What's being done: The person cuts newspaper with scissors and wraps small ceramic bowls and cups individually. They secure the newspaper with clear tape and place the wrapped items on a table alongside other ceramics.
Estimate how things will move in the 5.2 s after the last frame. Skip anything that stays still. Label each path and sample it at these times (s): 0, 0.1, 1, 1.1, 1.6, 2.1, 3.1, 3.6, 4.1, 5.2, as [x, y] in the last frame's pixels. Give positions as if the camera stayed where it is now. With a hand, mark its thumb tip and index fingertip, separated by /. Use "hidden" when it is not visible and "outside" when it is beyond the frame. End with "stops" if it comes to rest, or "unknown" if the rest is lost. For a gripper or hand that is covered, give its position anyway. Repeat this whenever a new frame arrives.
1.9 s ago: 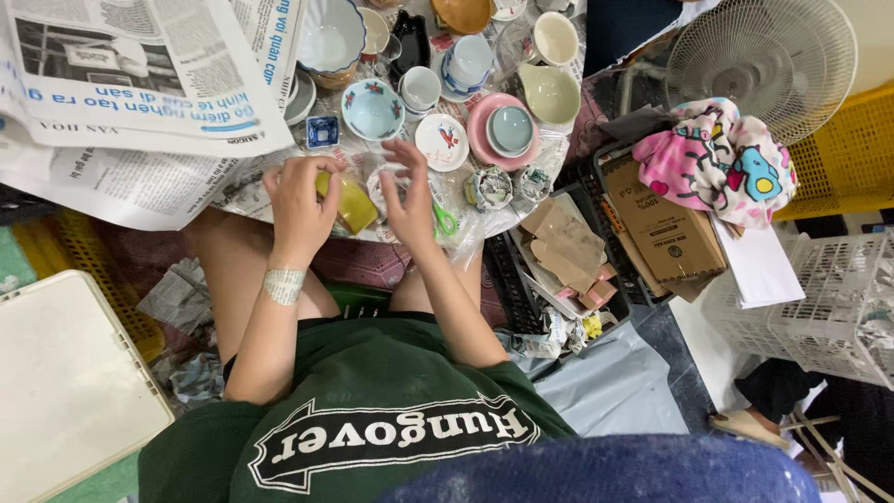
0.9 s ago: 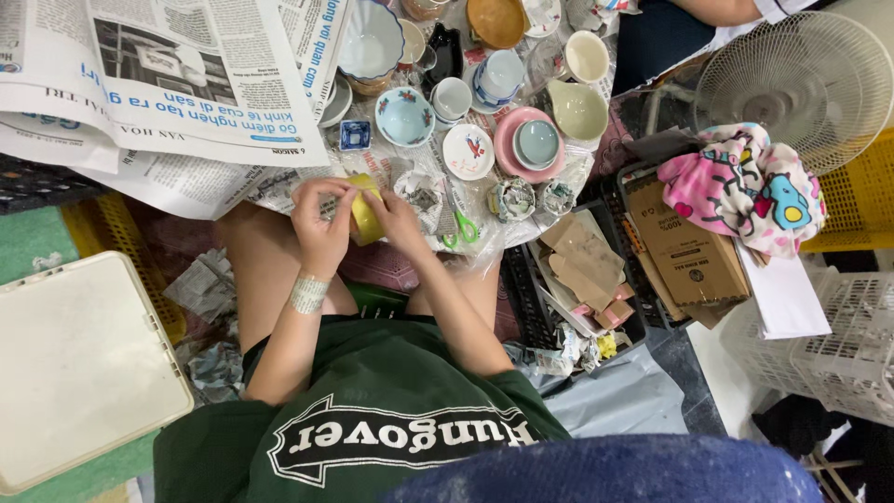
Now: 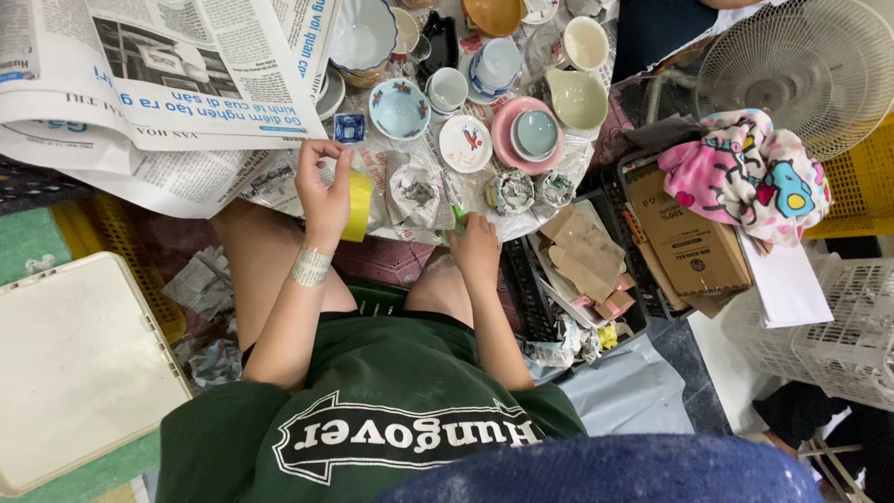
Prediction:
yellowish packing tape roll: [356, 207] [356, 205] [364, 177] [367, 178] [360, 179] [363, 189] [363, 190] [356, 185] [346, 174] [347, 174]
green-handled scissors: [457, 210] [456, 209] [482, 225] [495, 212] [453, 183] [398, 180] [419, 179] [389, 202] [331, 198] [481, 210]
left hand: [347, 152]/[337, 158] [347, 148]/[336, 155] [354, 147]/[342, 151] [352, 150]/[344, 149] [357, 154]/[351, 146] [350, 148]/[348, 145] [336, 146]/[332, 135] [322, 150]/[315, 130] [231, 143]/[231, 135] [384, 180]/[380, 175]
right hand: [451, 235]/[464, 224] [454, 233]/[466, 225] [490, 237]/[499, 239] [491, 230]/[495, 223] [447, 206]/[450, 162] [410, 201]/[398, 169] [418, 199]/[418, 165] [355, 211]/[384, 191] [335, 208]/[338, 181] [470, 223]/[480, 211]

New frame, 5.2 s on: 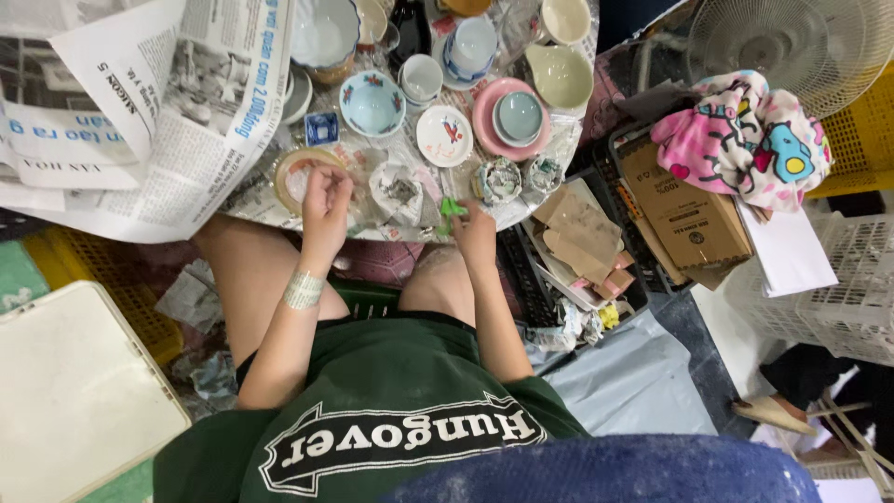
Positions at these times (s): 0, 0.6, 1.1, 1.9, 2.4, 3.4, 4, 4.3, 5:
small cup in loose newspaper wrap: [398, 190] [398, 190] [398, 185] [394, 180] [391, 181] [395, 183] [393, 176] stops
left hand: [350, 182]/[346, 177] [422, 195]/[421, 182] [429, 245]/[434, 193] [407, 227]/[412, 198] [402, 210]/[400, 186] [393, 198]/[390, 189] [391, 197]/[384, 189] [390, 198]/[383, 192] [387, 219]/[384, 198]
right hand: [450, 217]/[458, 203] [441, 198]/[441, 195] [505, 199]/[511, 194] [441, 211]/[437, 213] [448, 192]/[435, 198] [434, 194]/[433, 194] [417, 200]/[420, 197] [411, 194]/[414, 188] [398, 192]/[403, 186]

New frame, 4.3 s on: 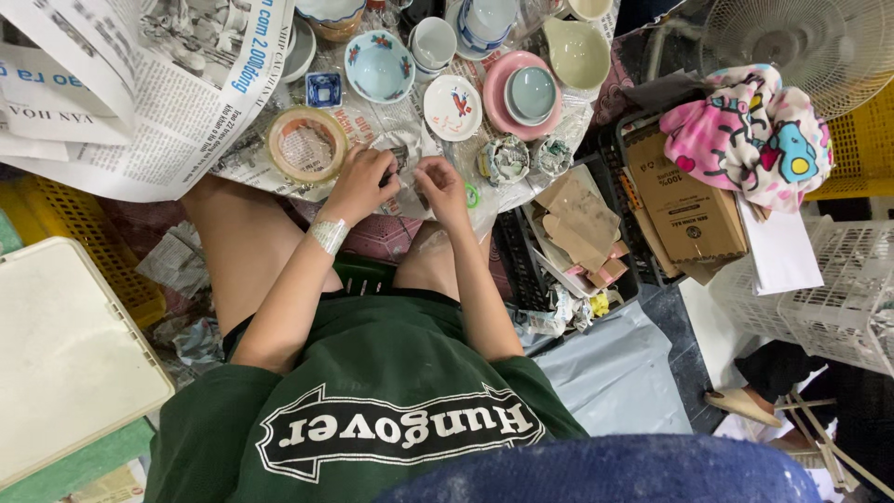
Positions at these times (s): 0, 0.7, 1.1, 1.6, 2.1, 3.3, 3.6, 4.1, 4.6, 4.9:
yellowish packing tape roll: [307, 145] [307, 145] [307, 145] [307, 145] [307, 145] [305, 151] [311, 148] [326, 150] [327, 165] [326, 160]
small cup in loose newspaper wrap: [400, 155] [396, 150] [401, 154] [406, 153] [405, 162] [380, 177] stops
left hand: [395, 176]/[389, 169] [392, 198]/[390, 176] [396, 193]/[394, 181] [404, 196]/[397, 173] [396, 203]/[392, 186] [327, 185]/[310, 171] [303, 162]/[309, 146] [348, 178]/[332, 141] [382, 232]/[344, 168] [364, 196]/[346, 167]
right hand: [417, 173]/[420, 167] [404, 171]/[410, 164] [402, 172]/[409, 165] [411, 193]/[407, 176] [417, 195]/[438, 153] [413, 189]/[422, 175] [350, 200]/[358, 172] [370, 188]/[365, 183] [366, 195]/[384, 188] [376, 175]/[396, 168]

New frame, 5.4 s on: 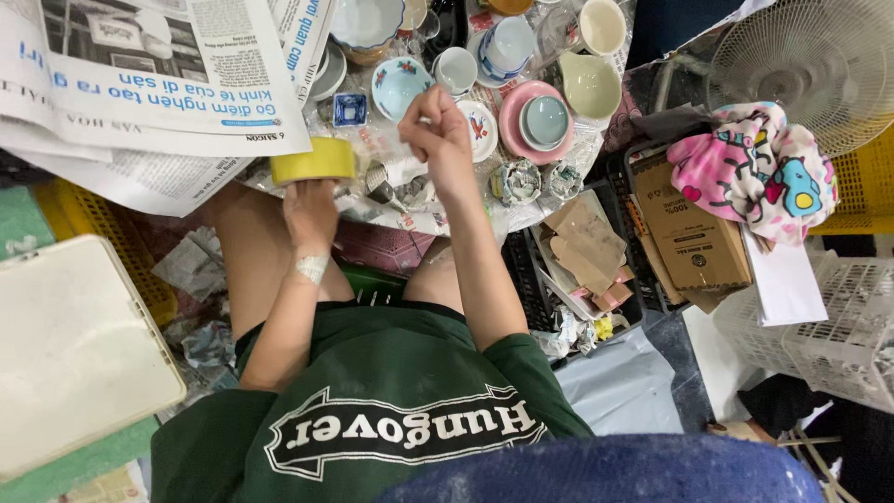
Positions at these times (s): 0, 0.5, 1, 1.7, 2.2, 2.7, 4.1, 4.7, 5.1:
yellowish packing tape roll: [313, 162] [333, 175] [351, 167] [332, 173] [332, 166] [330, 170] [319, 174] stops
green-handled scissors: [467, 212] [467, 212] [467, 212] [456, 213] [457, 213] [499, 209] [367, 152] [354, 151] [341, 146]
left hand: [326, 191]/[325, 176] [347, 206]/[330, 204] [362, 135]/[362, 131] [326, 115]/[329, 106] [315, 135]/[315, 101] [313, 131]/[309, 104] [303, 140]/[303, 122] [287, 144]/[298, 124] [288, 141]/[297, 125]
right hand: [403, 131]/[434, 124] [409, 143]/[418, 135] [462, 134]/[484, 118] [452, 216]/[465, 206] [456, 220]/[469, 205] [485, 216]/[510, 188] [382, 165]/[370, 140] [373, 163]/[358, 138] [355, 169]/[350, 126]

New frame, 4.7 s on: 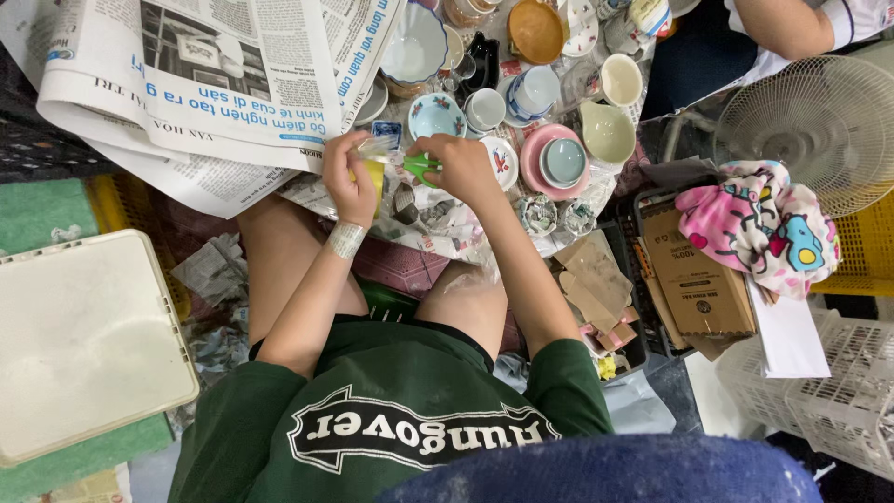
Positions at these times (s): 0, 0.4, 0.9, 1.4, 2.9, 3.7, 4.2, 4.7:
yellowish packing tape roll: [373, 179] [371, 181] [373, 184] [370, 184] [352, 200] [352, 185] stops
green-handled scissors: [416, 166] [406, 161] [403, 161] [405, 169] [383, 178] [384, 178] [373, 191] [378, 183]
left hand: [350, 155]/[363, 138] [351, 153]/[362, 139] [352, 151]/[364, 140] [350, 152]/[363, 139] [301, 123]/[295, 93] [324, 128]/[324, 111] [350, 135]/[352, 124] [485, 221]/[490, 200]
right hand: [422, 178]/[412, 155] [407, 183]/[407, 143] [408, 184]/[402, 144] [410, 180]/[405, 158] [368, 186]/[393, 158] [386, 206]/[373, 166] [381, 199]/[377, 171] [504, 221]/[501, 222]

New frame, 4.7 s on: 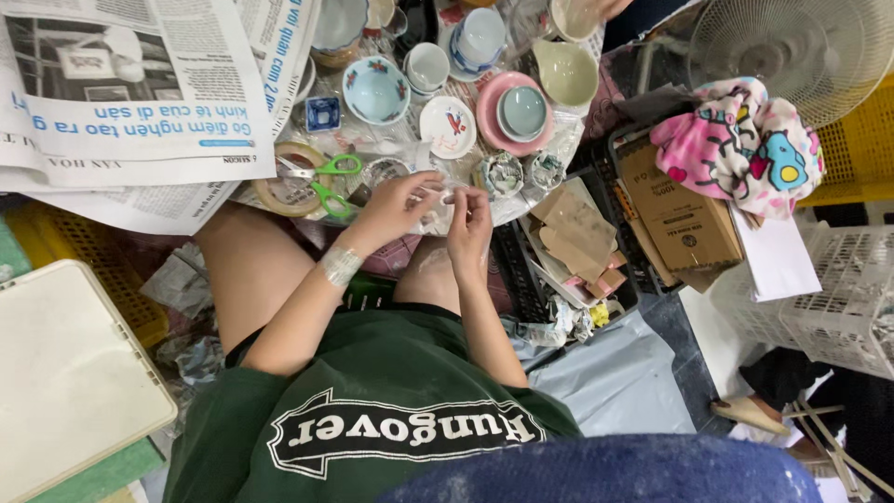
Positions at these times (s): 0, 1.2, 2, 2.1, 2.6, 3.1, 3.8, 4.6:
small cup in loose newspaper wrap: [387, 173] [387, 173] [397, 176] [398, 176] [398, 178] [399, 179] [404, 182] [398, 177]
left hand: [435, 201]/[438, 178] [455, 211]/[447, 196] [417, 199]/[422, 178] [419, 199]/[424, 175] [414, 185]/[403, 173] [410, 194]/[407, 188] [408, 212]/[412, 163] [412, 208]/[409, 180]
right hand: [460, 196]/[458, 198] [487, 190]/[483, 189] [468, 208]/[465, 208] [460, 206]/[456, 209] [455, 207]/[452, 208] [447, 175]/[446, 177] [444, 167]/[444, 168] [429, 156]/[429, 159]

